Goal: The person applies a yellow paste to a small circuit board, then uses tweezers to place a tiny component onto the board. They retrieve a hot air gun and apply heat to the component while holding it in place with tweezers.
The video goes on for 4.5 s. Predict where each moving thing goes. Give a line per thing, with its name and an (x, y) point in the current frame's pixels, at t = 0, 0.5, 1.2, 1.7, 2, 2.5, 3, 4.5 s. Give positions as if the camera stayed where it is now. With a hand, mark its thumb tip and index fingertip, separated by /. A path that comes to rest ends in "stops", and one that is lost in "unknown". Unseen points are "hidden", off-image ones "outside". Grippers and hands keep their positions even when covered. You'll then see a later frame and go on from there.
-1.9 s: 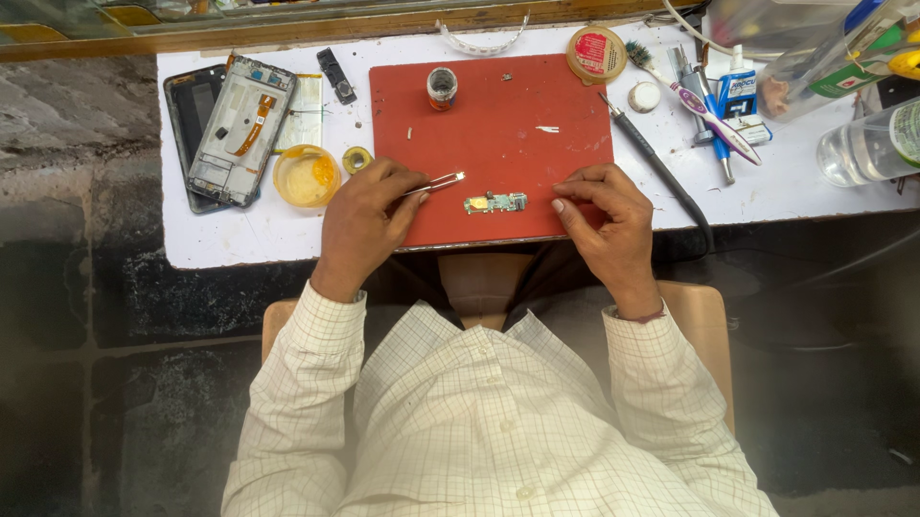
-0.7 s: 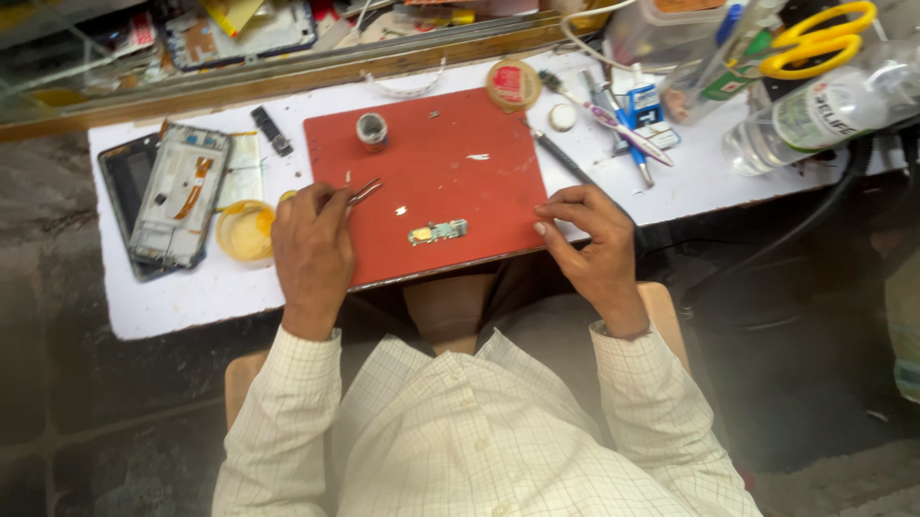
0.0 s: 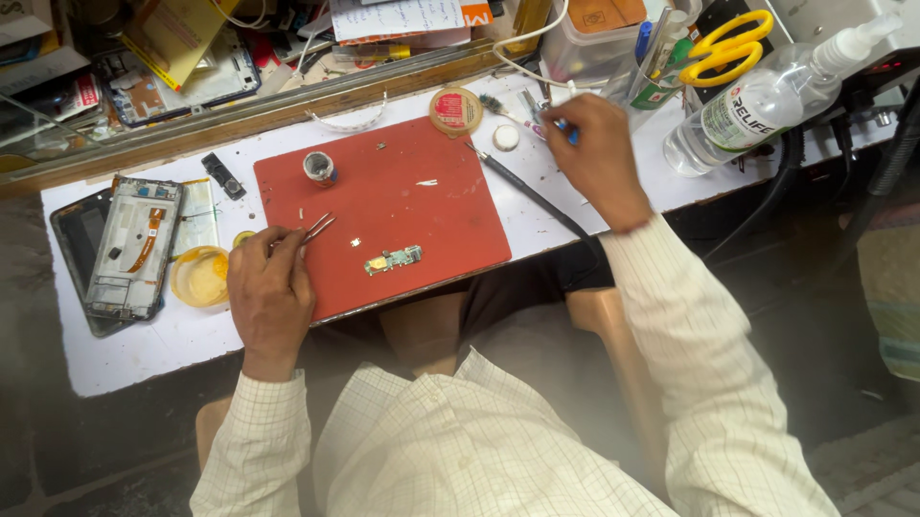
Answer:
left hand: (299, 252)/(302, 230) (300, 249)/(302, 229) (300, 249)/(302, 230) (299, 250)/(301, 230) (297, 251)/(299, 231) (343, 237)/(346, 216) (601, 15)/(622, 8) unknown
right hand: (546, 126)/(548, 118) (534, 89)/(529, 86) (545, 93)/(536, 88) (528, 125)/(524, 106) (525, 122)/(524, 109) (605, 249)/(604, 231) (552, 339)/(547, 330) (555, 335)/(548, 324)

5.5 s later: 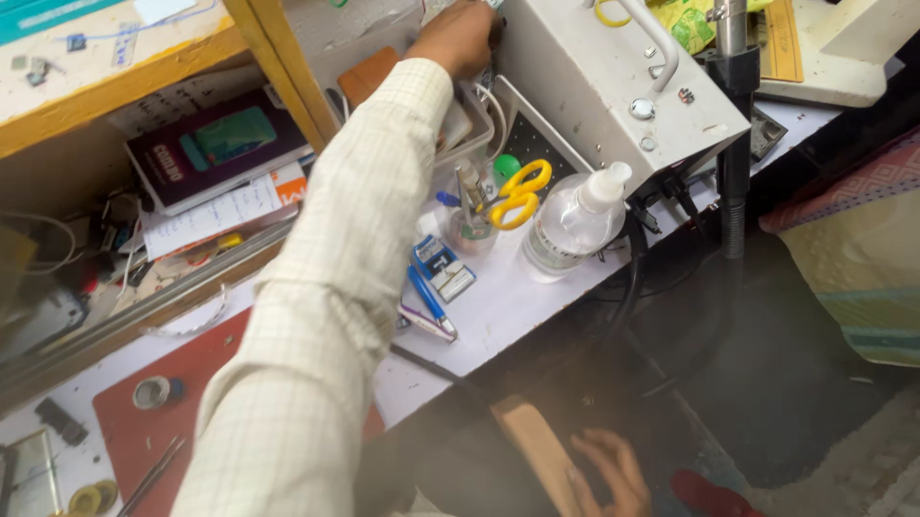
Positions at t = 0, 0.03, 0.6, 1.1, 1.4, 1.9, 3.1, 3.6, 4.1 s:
orange-brown leather case: (368, 78) (368, 78) (368, 78) (368, 78) (368, 78) (375, 87) (364, 54) (368, 45) (373, 51)
left hand: (476, 48)/(493, 27) (479, 49)/(493, 30) (485, 68)/(496, 50) unknown
right hand: (571, 465)/(575, 440) (569, 468)/(574, 445) (550, 474)/(561, 444) (551, 476)/(561, 444) (550, 477)/(561, 445) (558, 475)/(564, 446) (563, 472)/(567, 444) stops

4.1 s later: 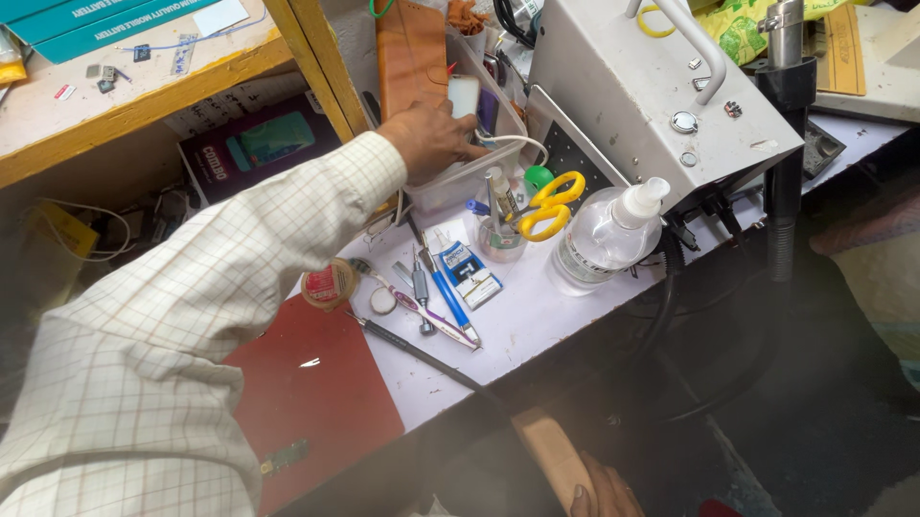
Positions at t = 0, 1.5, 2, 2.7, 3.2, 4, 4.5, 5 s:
small green circuit board: (283, 458) (283, 458) (283, 458) (283, 458) (283, 458) (283, 458) outside outside
orange-brown leather case: (413, 55) outside stops
left hand: (446, 155)/(498, 152) (92, 300)/(114, 263) (9, 368)/(24, 322) outside outside outside outside outside
right hand: (585, 486)/(590, 454) outside/(402, 516) outside outside outside outside outside outside

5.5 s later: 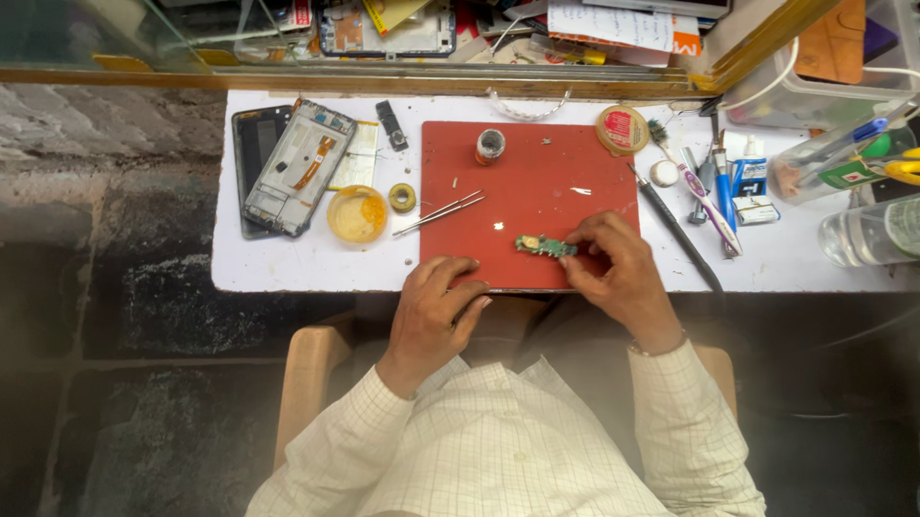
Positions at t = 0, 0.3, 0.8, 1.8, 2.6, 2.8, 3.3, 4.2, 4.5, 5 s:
metal tweezers: (440, 213) (440, 213) (438, 218) (463, 200) (447, 202) stops
small green circuit board: (546, 247) (548, 242) (542, 246) (588, 237) (553, 240) (543, 239) (534, 246) (523, 256) (534, 252) (545, 256)
flat silver metal blade: hidden hidden hidden hidden hidden hidden hidden (693, 130) (601, 240) hidden
left hand: (484, 301)/(481, 289) (477, 296)/(474, 287) (423, 240)/(417, 221) (432, 213)/(434, 206) (500, 246)/(496, 230) (504, 248)/(498, 233) (508, 247)/(500, 234) (506, 247)/(503, 238) (510, 251)/(503, 239) (515, 253)/(510, 241)
right hand: (566, 262)/(572, 242) (575, 254)/(579, 235) (568, 256)/(572, 238) (576, 253)/(583, 236) (687, 161)/(697, 151) (675, 156)/(697, 151) (685, 152)/(691, 153) (701, 123)/(695, 111) (619, 239)/(624, 227) (559, 257)/(570, 249)

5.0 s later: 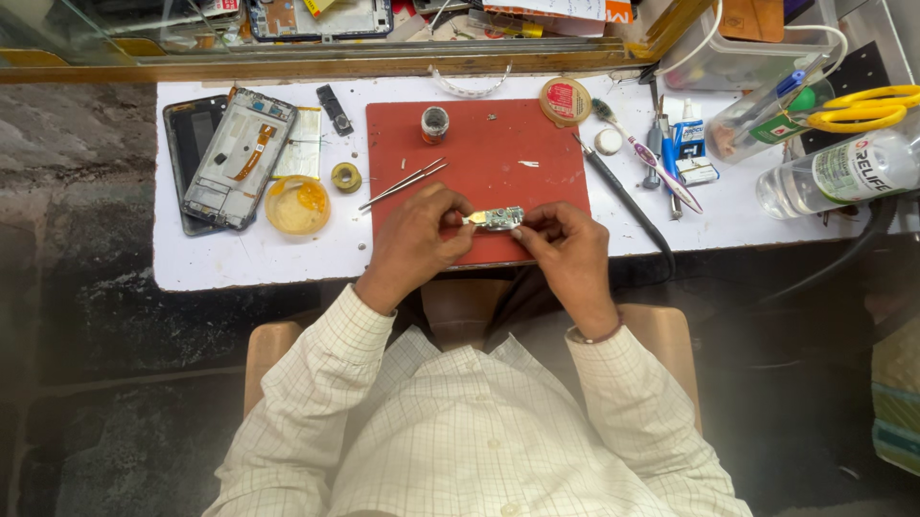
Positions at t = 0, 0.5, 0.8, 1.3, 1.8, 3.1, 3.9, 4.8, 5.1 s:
small green circuit board: (494, 218) (496, 222) (496, 223) (498, 222) (501, 222) (502, 222) (503, 222) (526, 199) (533, 197)
left hand: (472, 229)/(466, 218) (480, 234)/(472, 224) (481, 233)/(476, 221) (481, 232)/(477, 222) (483, 233)/(477, 220) (479, 232)/(489, 214) (476, 229)/(484, 214) (494, 227)/(483, 229) (496, 234)/(500, 218)
right hand: (516, 229)/(527, 220) (528, 235)/(525, 211) (523, 231)/(521, 212) (521, 231)/(519, 209) (521, 231)/(521, 210) (521, 234)/(522, 210) (529, 231)/(523, 207) (546, 218)/(551, 202) (552, 219)/(557, 206)

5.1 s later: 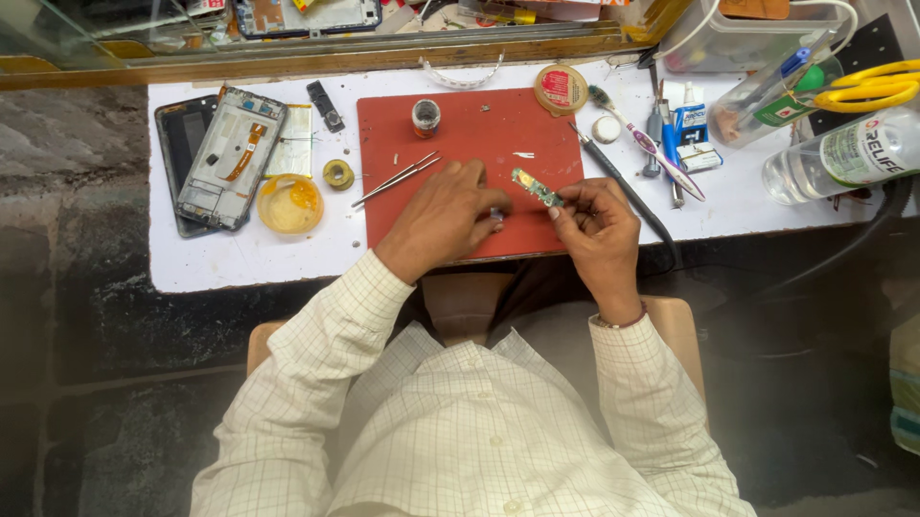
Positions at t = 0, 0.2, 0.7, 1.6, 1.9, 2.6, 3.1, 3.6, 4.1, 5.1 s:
small green circuit board: (536, 188) (532, 195) (492, 218) (490, 219) (493, 219) (500, 218) (518, 214) stops
left hand: (498, 225)/(502, 209) (490, 223)/(477, 204) (465, 218)/(474, 197) (476, 223)/(468, 207) (475, 222)/(468, 209) (476, 226)/(473, 205) (480, 222)/(473, 209) (470, 199)/(463, 192) (475, 214)/(470, 205) (484, 211)/(474, 210)
right hand: (555, 210)/(561, 197) (550, 217)/(556, 203) (511, 234)/(516, 217) (511, 235)/(517, 215) (512, 235)/(517, 215) (520, 232)/(528, 215) (538, 227)/(546, 211) stops

